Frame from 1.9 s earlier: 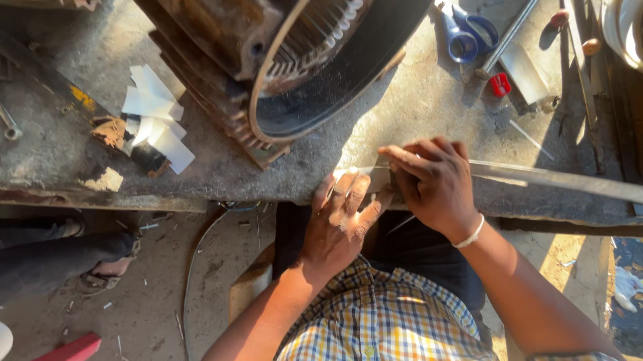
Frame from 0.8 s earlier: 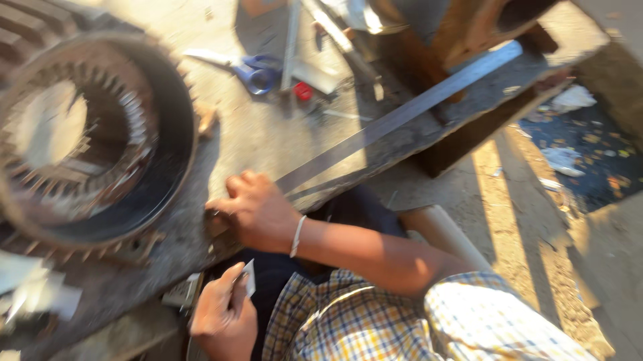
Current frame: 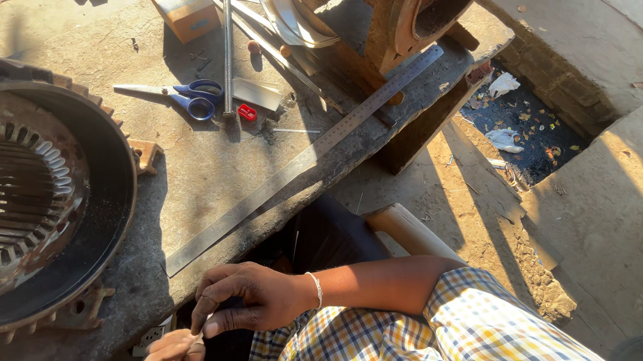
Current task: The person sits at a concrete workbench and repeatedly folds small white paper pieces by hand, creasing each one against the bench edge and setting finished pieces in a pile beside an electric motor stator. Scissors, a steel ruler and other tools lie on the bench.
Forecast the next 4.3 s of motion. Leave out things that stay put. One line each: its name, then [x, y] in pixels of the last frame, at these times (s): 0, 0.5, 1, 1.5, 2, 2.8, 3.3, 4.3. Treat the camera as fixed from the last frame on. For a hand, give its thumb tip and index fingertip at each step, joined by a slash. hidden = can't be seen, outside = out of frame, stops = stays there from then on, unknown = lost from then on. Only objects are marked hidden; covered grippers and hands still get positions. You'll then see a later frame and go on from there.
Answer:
small white paper piece: [197, 339] [197, 330] [195, 332] [218, 322] [141, 186] [118, 175] [106, 173] hidden
left hand: [200, 329]/[178, 329] [193, 333]/[176, 327] [187, 332]/[177, 323] [198, 354]/[192, 340] [207, 291]/[192, 286] [212, 284]/[198, 276] stops
right hand: [213, 331]/[206, 329] outside/[192, 351] [208, 350]/[191, 329] [220, 347]/[193, 328] [124, 199]/[120, 180] [120, 185]/[100, 168] [120, 180]/[133, 181] [105, 175]/[102, 166]

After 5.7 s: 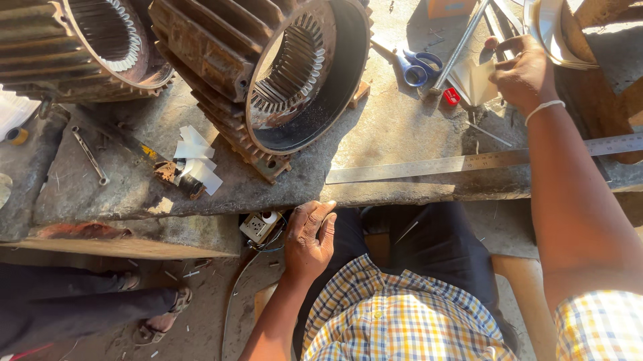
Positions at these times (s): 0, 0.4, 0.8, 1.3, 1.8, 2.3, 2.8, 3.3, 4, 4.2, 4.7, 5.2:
small white paper piece: [484, 82] [384, 243] [372, 263] [372, 267] [375, 268] [369, 262] [370, 266] [375, 270] [372, 275] [370, 276] [368, 272] [382, 252]
left hand: [334, 216]/[333, 203] [370, 247]/[362, 220] [367, 248]/[364, 236] [366, 250]/[363, 239] [369, 253]/[364, 244] [367, 255]/[364, 249] [366, 256]/[367, 253] [370, 263]/[370, 260] [365, 276]/[366, 271] [359, 278]/[361, 273] [355, 275]/[354, 270] [342, 258]/[345, 241]
right hand: [487, 66]/[498, 37] [399, 231]/[387, 209] [377, 245]/[372, 242] [378, 251]/[373, 241] [379, 250]/[376, 243] [379, 252]/[374, 251] [381, 251]/[375, 256] [383, 253]/[377, 254] [376, 262]/[371, 257] [375, 265]/[369, 261] [376, 256]/[370, 254] [384, 241]/[382, 222]

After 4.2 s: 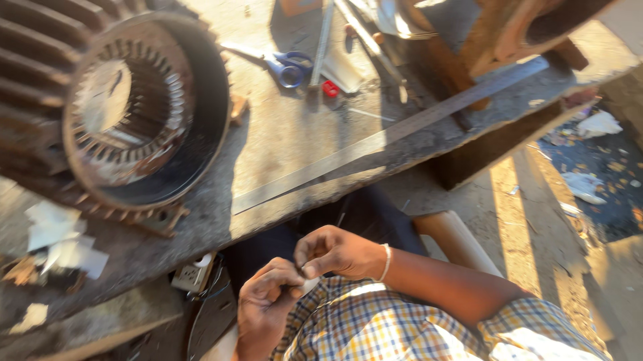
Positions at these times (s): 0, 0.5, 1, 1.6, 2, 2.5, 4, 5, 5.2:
small white paper piece: [308, 285] [305, 281] [309, 258] [308, 288] [311, 282] [311, 279] [310, 275] [297, 290] [294, 290]
left hand: [301, 289]/[300, 285] [297, 288]/[294, 284] [278, 277]/[275, 259] [285, 273]/[282, 262] [293, 272]/[290, 264] [298, 265]/[293, 259] [299, 263]/[301, 260] [285, 291]/[281, 283] [288, 286]/[282, 282]
right hand: [308, 273]/[302, 270] [304, 265]/[300, 264] [307, 247]/[299, 230] [300, 269]/[296, 267] [309, 264]/[300, 258] [312, 258]/[305, 254] [311, 252]/[308, 257] [301, 274]/[295, 275] [301, 274]/[295, 278]

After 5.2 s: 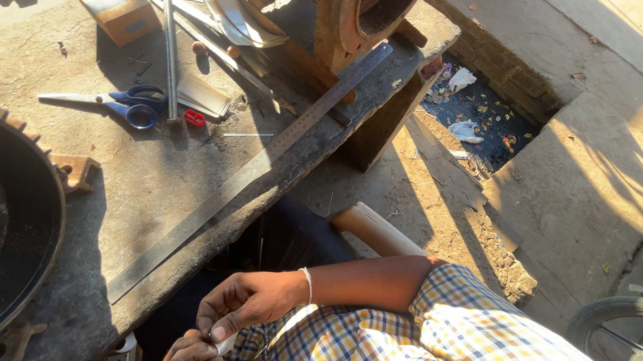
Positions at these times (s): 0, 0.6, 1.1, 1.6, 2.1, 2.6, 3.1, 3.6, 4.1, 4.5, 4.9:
long steel ruler: [256, 166] [256, 166] [248, 152] [251, 153] [250, 149] [248, 149] [260, 154] [243, 162] [244, 153] [258, 142] [252, 143]
small white paper piece: [225, 344] [86, 350] [105, 321] [128, 279] [144, 272] [143, 270] [139, 271] [128, 283] [127, 283] [138, 276] [138, 273]
left hand: [222, 339]/[213, 338] outside/[120, 338] [148, 321]/[139, 306] [187, 284]/[158, 266] [178, 290]/[170, 261] [170, 288]/[164, 260] [164, 291]/[136, 267] [166, 292]/[130, 280] [166, 290]/[121, 279] [187, 283]/[163, 274] [155, 305]/[150, 286]
right hand: [222, 328]/[218, 335] [167, 238]/[141, 223] [151, 230]/[154, 227] [157, 244]/[145, 240] [160, 242]/[137, 243] [159, 237]/[131, 238] [186, 248]/[151, 254] [158, 254]/[130, 259] [153, 248]/[126, 252] [167, 231]/[149, 232] [160, 222]/[149, 223]

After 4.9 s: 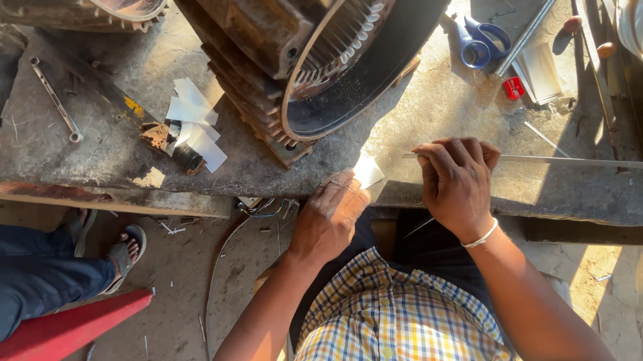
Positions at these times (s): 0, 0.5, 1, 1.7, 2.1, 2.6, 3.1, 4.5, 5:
long steel ruler: [553, 159] [554, 163] [552, 162] [543, 154] [543, 158] hidden hidden [508, 154] [508, 154]
small white paper piece: [366, 174] [375, 175] [368, 176] [369, 177] [367, 174] [366, 192] hidden [363, 78] hidden
left hand: [355, 205]/[365, 190] [361, 209]/[379, 183] [391, 216]/[391, 183] [369, 209]/[392, 185] [367, 205]/[374, 180] [374, 208]/[387, 192] [379, 207]/[375, 204] [359, 219]/[355, 198] [358, 220]/[358, 199]
right hand: [422, 157]/[418, 152] [412, 164]/[410, 151] [410, 167]/[403, 152] [396, 157]/[389, 144] [397, 171]/[389, 159] [401, 151]/[398, 143] [390, 159]/[387, 155] [347, 73]/[355, 65] [333, 66]/[342, 59]

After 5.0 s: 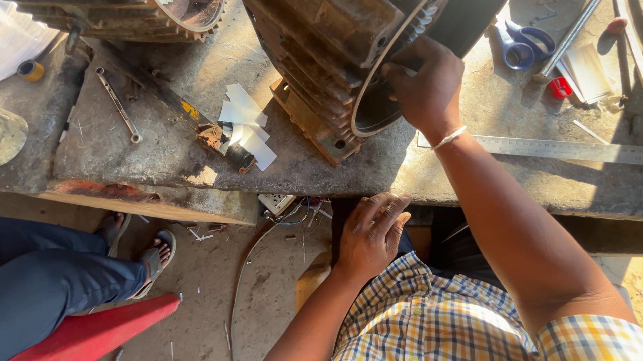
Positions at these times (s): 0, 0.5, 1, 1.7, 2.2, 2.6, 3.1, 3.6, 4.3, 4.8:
small white paper piece: hidden hidden hidden hidden hidden hidden [587, 76] [515, 195] [455, 270] [451, 271]
left hand: [408, 218]/[409, 195] [407, 218]/[410, 196] [406, 217]/[411, 197] [402, 217]/[410, 198] [400, 219]/[406, 201] [401, 220]/[407, 200] [401, 220]/[409, 198] [457, 246]/[457, 215] [456, 252]/[452, 238] [453, 252]/[451, 241]
right hand: [385, 66]/[394, 60] [385, 69]/[398, 78] [394, 77]/[397, 70] [390, 67]/[390, 61] [386, 62]/[395, 57] [427, 61]/[440, 36] [569, 61]/[597, 43] [511, 187]/[529, 186] [466, 254]/[465, 248] [460, 254]/[453, 240]

